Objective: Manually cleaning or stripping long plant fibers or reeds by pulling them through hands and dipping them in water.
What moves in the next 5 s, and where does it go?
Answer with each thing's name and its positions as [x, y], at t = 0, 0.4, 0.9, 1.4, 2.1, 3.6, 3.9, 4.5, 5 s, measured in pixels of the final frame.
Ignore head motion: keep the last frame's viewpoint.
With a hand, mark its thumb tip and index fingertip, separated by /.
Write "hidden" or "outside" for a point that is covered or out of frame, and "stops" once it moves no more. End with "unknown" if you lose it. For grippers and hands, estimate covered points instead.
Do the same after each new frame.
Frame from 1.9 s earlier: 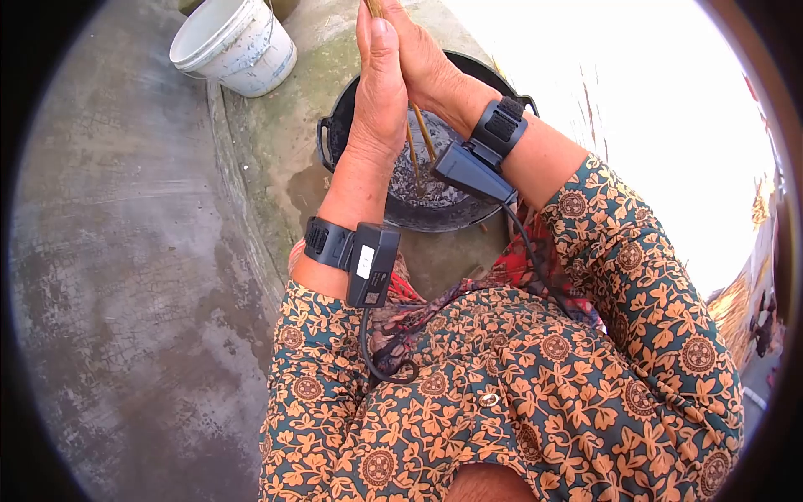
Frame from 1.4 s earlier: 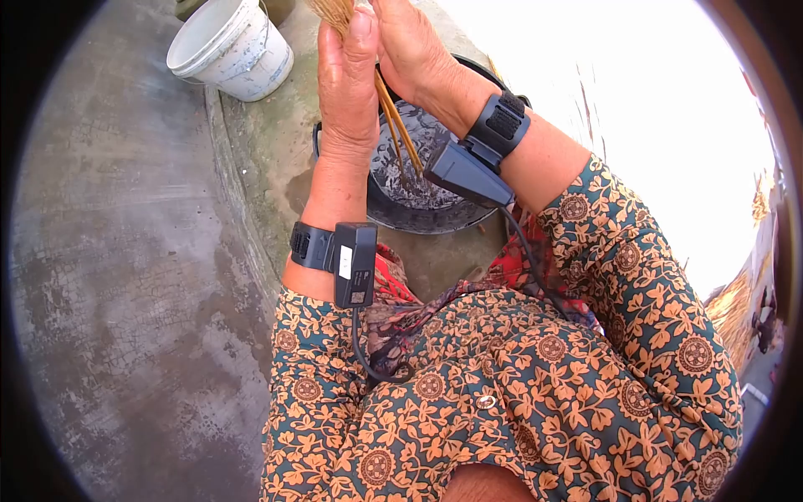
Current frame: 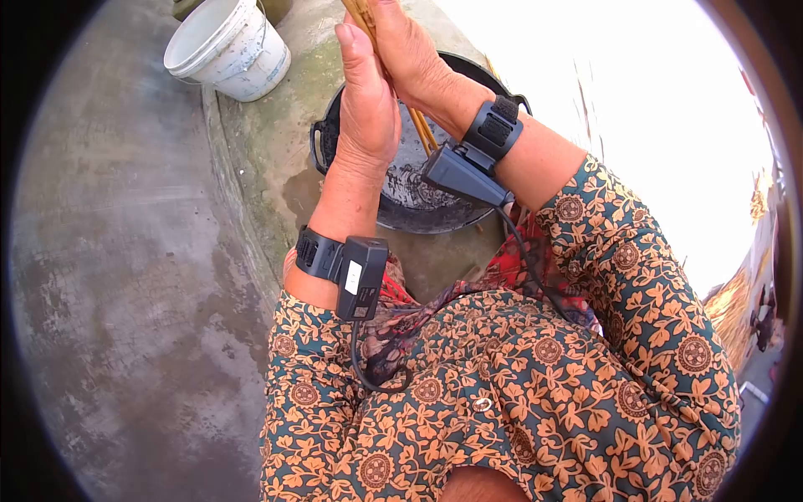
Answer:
bundle of yellow reed stalks: [374, 40] [349, 49] [371, 6] [379, 4] [339, 33] [327, 42] [292, 55] [180, 74] [239, 61]
left hand: [343, 28]/outside [301, 41]/[354, 7] [354, 29]/outside [344, 38]/[374, 9] [292, 42]/[338, 2] [285, 44]/[329, 19] [313, 32]/[318, 25] [182, 47]/[211, 34] [248, 31]/[276, 34]
right hand: [347, 15]/outside [350, 21]/[330, 15] outside [383, 8]/[366, 7] [358, 26]/[344, 4] [345, 47]/[318, 51] [352, 51]/[334, 45] [517, 107]/[514, 109] [449, 56]/[454, 70]

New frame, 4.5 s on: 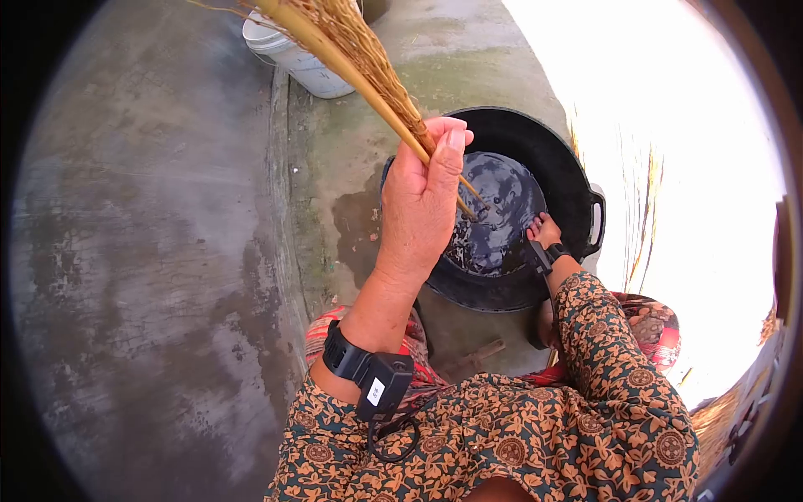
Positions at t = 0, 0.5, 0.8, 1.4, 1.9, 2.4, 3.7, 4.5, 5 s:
bundle of yellow reed stalks: [420, 144] [480, 184] [510, 183] [527, 171] [517, 171] [510, 158] [551, 152] [584, 144] [537, 137]
left hand: [451, 134]/[463, 130] [513, 182]/[508, 180] [532, 191]/[532, 185] [529, 184]/[525, 160] [523, 178]/[525, 162] [549, 183]/[529, 145] [519, 159]/[502, 126] [549, 193]/[542, 188] [530, 179]/[528, 167]
right hand: [542, 212]/[538, 211] [532, 182]/[534, 198] [560, 195]/[537, 204] [526, 189]/[542, 164] [507, 196]/[511, 160] [517, 152]/[485, 139] [545, 156]/[528, 141] [577, 145]/[566, 140] [524, 163]/[507, 154]

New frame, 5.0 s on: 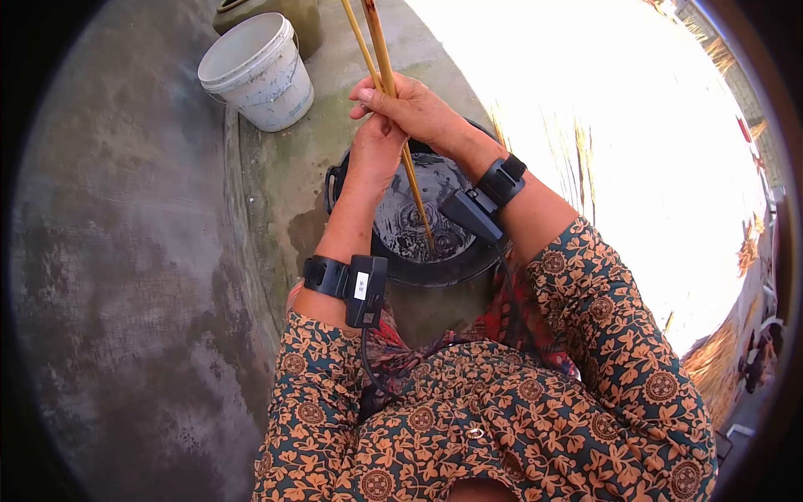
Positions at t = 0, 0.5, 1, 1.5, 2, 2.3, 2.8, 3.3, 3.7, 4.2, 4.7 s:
bundle of yellow reed stalks: [384, 69] [424, 79] [303, 88] [283, 92] [277, 102] [263, 105] [270, 87] [290, 95] [279, 97] [263, 109] [268, 93]
left hand: [409, 117]/[411, 109] [424, 127]/[427, 136] [340, 90]/[355, 81] [323, 93]/[337, 87] [307, 95]/[337, 101] [297, 92]/[317, 89] [316, 86]/[353, 96] [335, 95]/[375, 99] [313, 90]/[354, 94] [290, 90]/[346, 87] [306, 89]/[357, 94]
right hand: [362, 93]/[358, 98] [426, 36]/[412, 36] [389, 113]/[364, 137] [391, 161]/[373, 157] [365, 159]/[380, 177] [375, 176]/[393, 172] [363, 181]/[382, 179] [374, 211]/[399, 219] [361, 191]/[380, 197] [366, 177]/[381, 173] [360, 179]/[371, 178]

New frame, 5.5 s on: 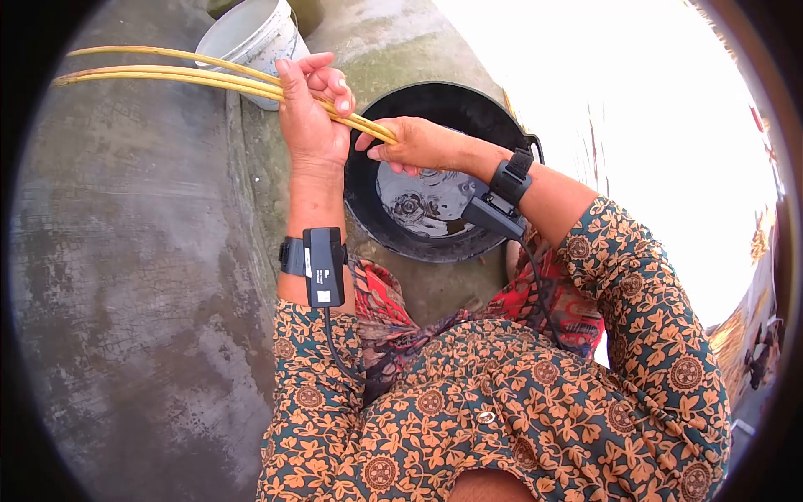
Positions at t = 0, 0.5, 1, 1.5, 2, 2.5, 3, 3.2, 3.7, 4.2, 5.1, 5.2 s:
bundle of yellow reed stalks: [248, 82] [292, 77] [327, 77] [361, 88] [383, 72] [401, 67] [412, 44] [424, 33] [409, 45] [397, 54] [391, 61] [389, 59]
left hand: [277, 66]/[327, 55] [348, 56]/[338, 45] [397, 68]/[381, 45] [416, 73]/[387, 42] [424, 76]/[384, 35] [425, 78]/[383, 39] [402, 70]/[355, 31] [435, 85]/[409, 51] [439, 94]/[437, 85] [435, 89]/[431, 79] [434, 100]/[426, 90] [431, 97]/[422, 88]
right hand: [371, 156]/[367, 146] [397, 165]/[387, 131] [398, 148]/[382, 115] [426, 162]/[406, 131] [386, 128]/[379, 121] [385, 88]/[373, 88] [376, 52]/[370, 49] [390, 16]/[378, 8] outside outside/[347, 13] [334, 71]/[339, 80] [334, 61]/[341, 72]

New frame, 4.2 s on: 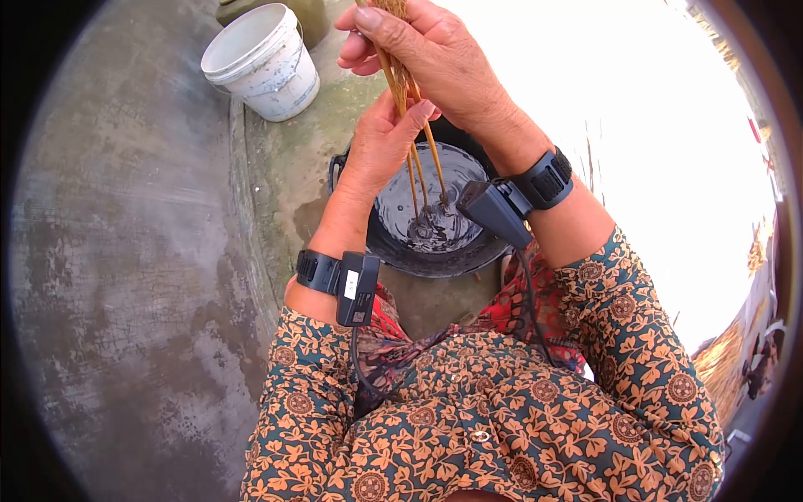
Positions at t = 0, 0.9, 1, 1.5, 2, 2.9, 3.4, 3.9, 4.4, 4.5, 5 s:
bundle of yellow reed stalks: [394, 69] [389, 75] [387, 74] [379, 68] [400, 58] [408, 71] [315, 86] [303, 74] [297, 76] [310, 74] [340, 58]
left hand: [431, 104]/[428, 94] [431, 115]/[424, 105] [428, 112]/[420, 103] [429, 124]/[431, 107] [415, 117]/[412, 110] [394, 95]/[364, 67] [341, 75]/[347, 66] [329, 59]/[338, 63] [320, 58]/[333, 63] [332, 59]/[344, 65] [365, 51]/[376, 54]
right hand: [363, 10]/[344, 28] [331, 86]/[336, 94] [331, 76]/[338, 86] [321, 73]/[328, 72] [351, 49]/[352, 74] [385, 83]/[386, 77] [403, 156]/[372, 126] [477, 151]/[476, 153] [484, 174]/[485, 182] [463, 135]/[470, 148] outside/[306, 22]

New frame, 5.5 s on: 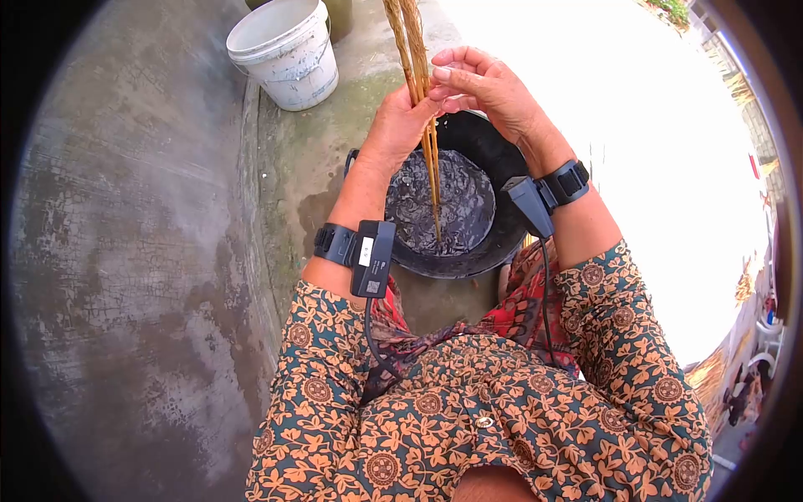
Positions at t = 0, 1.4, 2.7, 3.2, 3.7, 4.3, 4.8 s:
bundle of yellow reed stalks: [420, 85] [431, 98] [438, 89] [446, 100] [451, 96] stops
left hand: [440, 92]/[446, 92] [445, 127]/[440, 126] [455, 119]/[445, 124] [469, 118]/[470, 129] [458, 117]/[460, 119] [463, 127]/[467, 128] [464, 129]/[461, 129]
right hand: [438, 72]/[428, 67] [424, 95]/[416, 82] [429, 94]/[424, 86] [452, 86]/[441, 84] [447, 74]/[440, 72] [449, 72]/[432, 69] [444, 80]/[440, 85]

